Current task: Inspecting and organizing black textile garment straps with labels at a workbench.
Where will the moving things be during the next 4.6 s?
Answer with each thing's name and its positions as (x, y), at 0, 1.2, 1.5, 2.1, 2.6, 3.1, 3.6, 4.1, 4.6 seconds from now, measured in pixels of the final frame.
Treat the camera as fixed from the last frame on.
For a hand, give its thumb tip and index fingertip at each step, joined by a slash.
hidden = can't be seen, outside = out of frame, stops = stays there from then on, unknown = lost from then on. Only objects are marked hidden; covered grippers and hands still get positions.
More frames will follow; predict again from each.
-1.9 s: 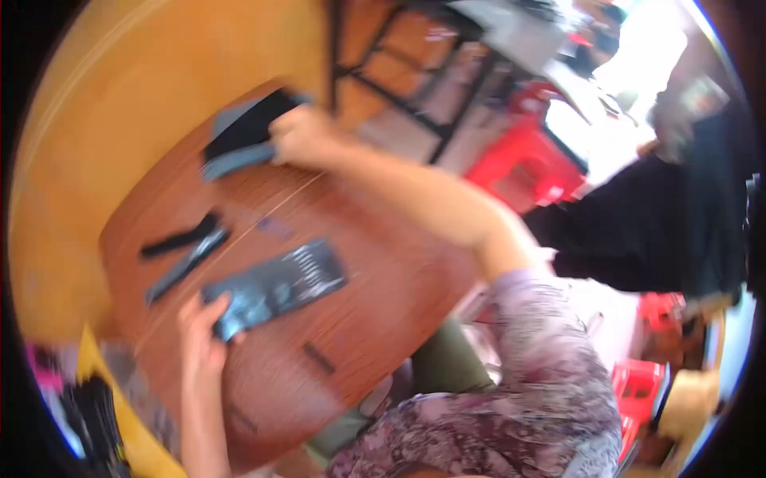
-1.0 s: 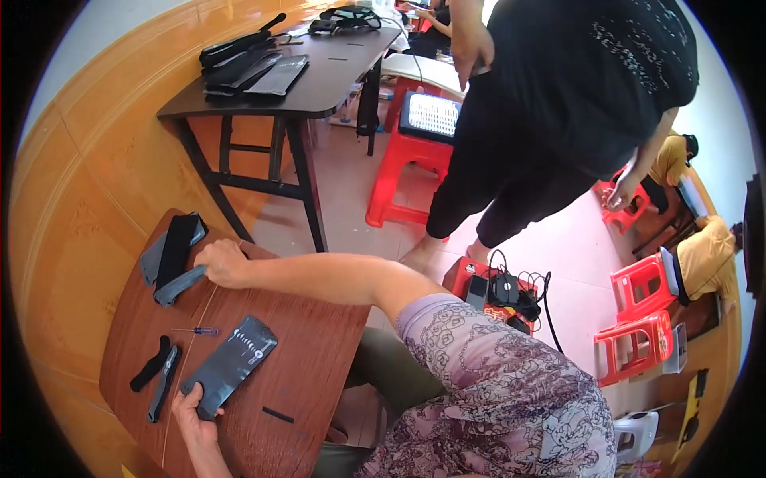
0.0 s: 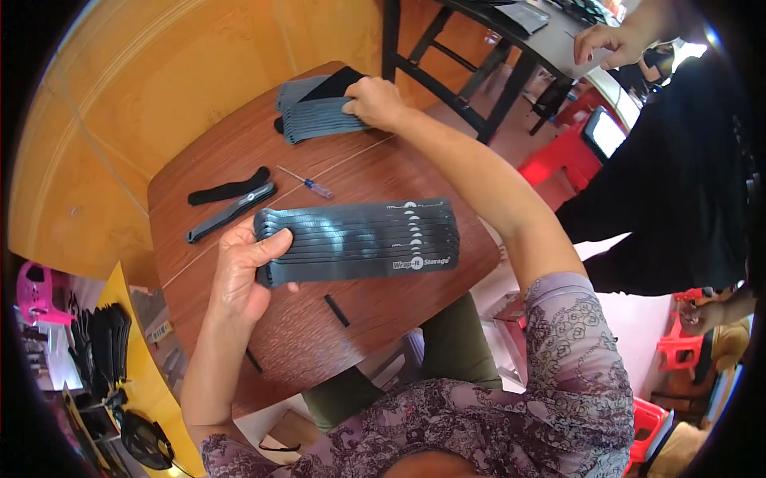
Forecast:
gray strap sheet with white logos: (357, 241) (314, 118) (331, 112) hidden hidden hidden hidden hidden hidden
gray strap sheet with white logos: hidden (416, 115) (440, 93) (337, 111) (330, 104) (328, 103) (330, 105) stops
stack of gray and black strap sheets: (318, 105) (317, 83) stops
left hand: (289, 231)/(292, 224) (282, 125)/(272, 133) (296, 123)/(275, 119) (300, 134)/(280, 126) (298, 131)/(278, 129) (293, 124)/(278, 126) (288, 128)/(263, 115) (353, 304)/(356, 282) (383, 336)/(398, 326)
right hand: (344, 108)/(347, 101) (465, 101)/(454, 91) (501, 80)/(482, 79) (384, 102)/(398, 94) (376, 91)/(383, 88) (376, 88)/(379, 83) (391, 108)/(404, 104) (456, 197)/(453, 191) (486, 273)/(481, 268)

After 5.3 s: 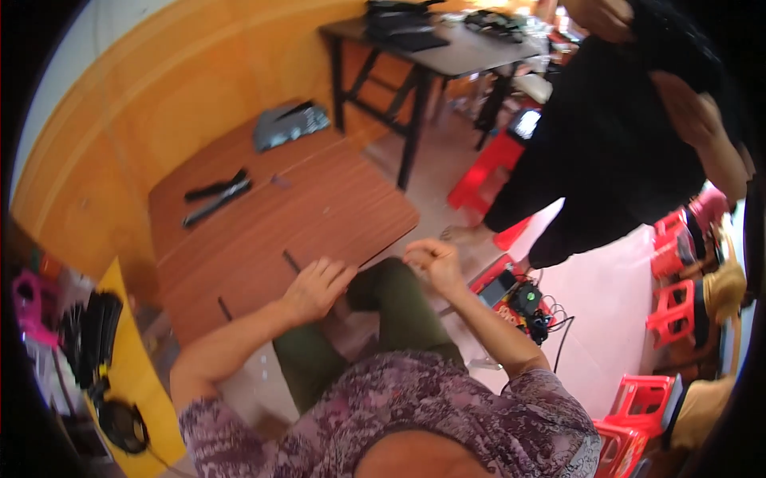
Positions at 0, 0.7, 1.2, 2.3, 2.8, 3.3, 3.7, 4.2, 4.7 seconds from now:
left hand: (342, 291)/(351, 266) (369, 244)/(368, 214) (366, 246)/(363, 220) unknown
right hand: (411, 254)/(407, 251) (389, 275)/(384, 270) (379, 291)/(375, 288) (378, 303)/(373, 299) (375, 311)/(368, 310) (376, 320)/(371, 317) (379, 324)/(378, 319) (346, 262)/(340, 258) (281, 186)/(289, 176)

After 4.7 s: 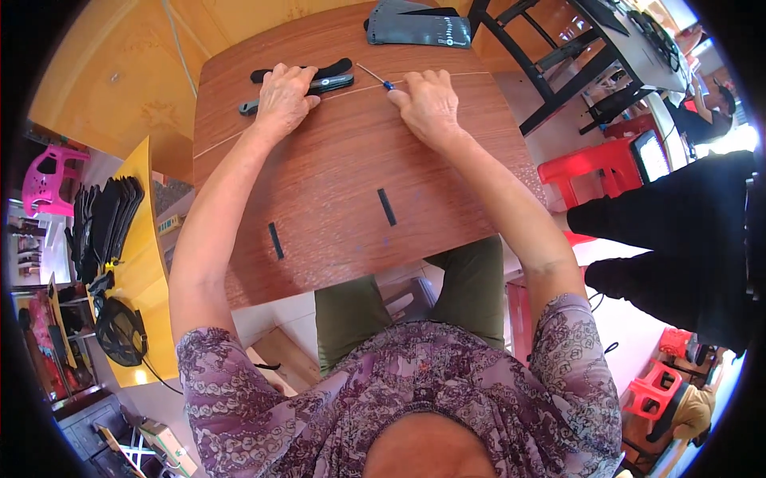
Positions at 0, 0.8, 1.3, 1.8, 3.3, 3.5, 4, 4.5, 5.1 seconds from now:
bundle of gray and black straps: (305, 91) (320, 99) (313, 115) (292, 204) (253, 187) (268, 186) (290, 203) (298, 187) (315, 183)
small screwdriver with blue handle: (387, 85) (388, 84) (375, 71) hidden (400, 162) (399, 211) (400, 254) (410, 239) hidden
left hand: (312, 98)/(314, 68) (330, 97)/(332, 94) (326, 106)/(332, 96) (249, 100)/(277, 99) (268, 188)/(273, 174) (294, 190)/(292, 169) (311, 194)/(325, 198) (333, 186)/(334, 178) (364, 205)/(353, 181)
right hand: (397, 93)/(411, 84) (397, 98)/(404, 87) (377, 101)/(379, 89) (334, 195)/(347, 163) (413, 165)/(402, 154) (410, 224)/(392, 205) (416, 256)/(396, 233) (425, 240)/(405, 213) (416, 263)/(411, 216)

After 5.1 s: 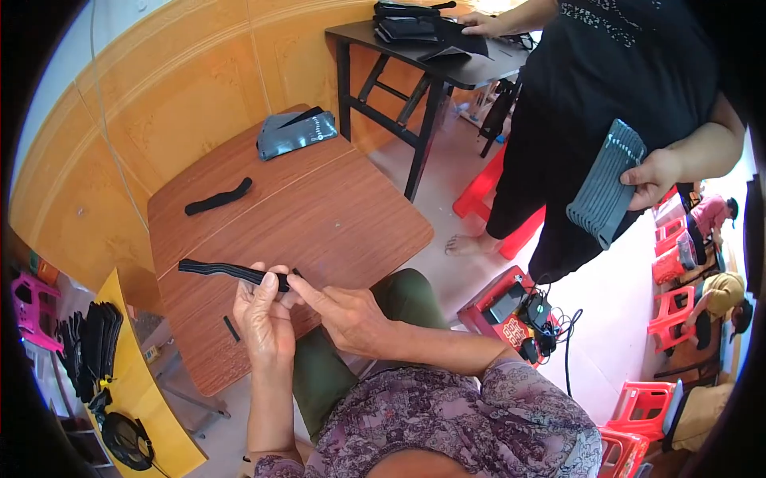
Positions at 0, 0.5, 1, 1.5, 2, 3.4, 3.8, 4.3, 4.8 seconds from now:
bundle of gray and black straps: (235, 271) (248, 271) (248, 273) (243, 273) (244, 275) (199, 185) (199, 198) (199, 194) (221, 189)
left hand: (269, 277)/(260, 265) (283, 275)/(275, 266) (287, 278)/(278, 268) (289, 279)/(275, 270) (290, 280)/(277, 271) (192, 228)/(191, 213) (206, 237)/(204, 232) (209, 228)/(206, 225) (199, 218)/(194, 205)
right hand: (325, 311)/(299, 274) (332, 312)/(310, 274) (335, 314)/(312, 274) (338, 307)/(309, 275) (337, 310)/(309, 278) (357, 268)/(340, 248) (352, 258)/(336, 241) (352, 265)/(337, 249) (347, 267)/(336, 254)

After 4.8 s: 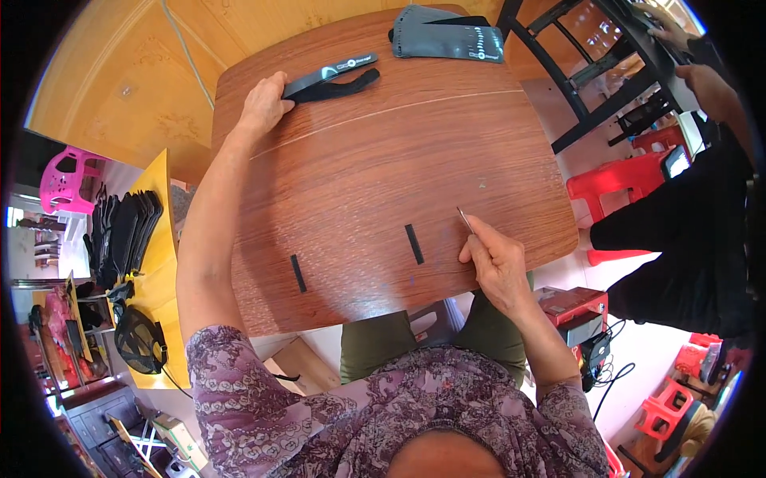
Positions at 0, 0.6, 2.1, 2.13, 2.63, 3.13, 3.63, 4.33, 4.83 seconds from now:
bundle of gray and black straps: (326, 74) (313, 119) (303, 151) (302, 152) (265, 158) (285, 155) (298, 187) (301, 214) (301, 217)
wavy bundle of black straps: (336, 88) (300, 119) (357, 147) (357, 147) (381, 127) (356, 130) stops
small screwdriver with blue handle: (469, 226) (471, 220) (444, 180) (435, 171) (392, 119) (381, 125) (403, 238) (384, 264) (387, 266)
left hand: (287, 104)/(283, 86) (295, 153)/(291, 152) (287, 158)/(302, 176) (288, 160)/(303, 178) (258, 174)/(270, 184) (277, 180)/(303, 178) (315, 206)/(328, 195) (323, 219)/(328, 229) (314, 218)/(322, 231)
right hand: (474, 242)/(467, 219) (476, 237)/(467, 214) (432, 191)/(433, 180) (419, 185)/(426, 175) (384, 144)/(398, 137) (377, 136)/(389, 144) (411, 250)/(389, 222) (416, 280)/(385, 251) (413, 282)/(385, 250)

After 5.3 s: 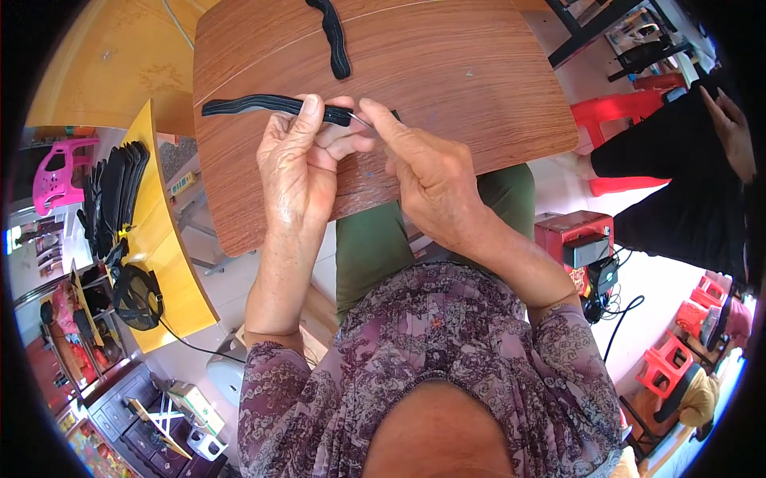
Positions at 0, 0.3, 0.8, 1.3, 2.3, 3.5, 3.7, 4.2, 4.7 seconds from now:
bundle of gray and black straps: (276, 104) (274, 103) (273, 100) (281, 98) (301, 117) (271, 140) (269, 149) (268, 149) (280, 151)
small screwdriver with blue handle: (370, 125) (374, 135) (380, 150) (419, 143) (417, 135) (379, 178) (380, 182) (380, 192) (381, 201)
left hand: (307, 99)/(314, 100) (311, 104)/(311, 103) (315, 109)/(314, 99) (361, 127)/(343, 106) (339, 131)/(353, 121) (347, 169)/(337, 130) (356, 173)/(333, 136) (356, 178)/(333, 139) (336, 181)/(328, 142)
right hand: (403, 152)/(369, 101) (400, 159)/(359, 107) (382, 162)/(357, 121) (387, 155)/(383, 118) (408, 166)/(403, 140) (420, 204)/(385, 161) (421, 207)/(385, 155) (416, 205)/(369, 158) (391, 200)/(357, 165)

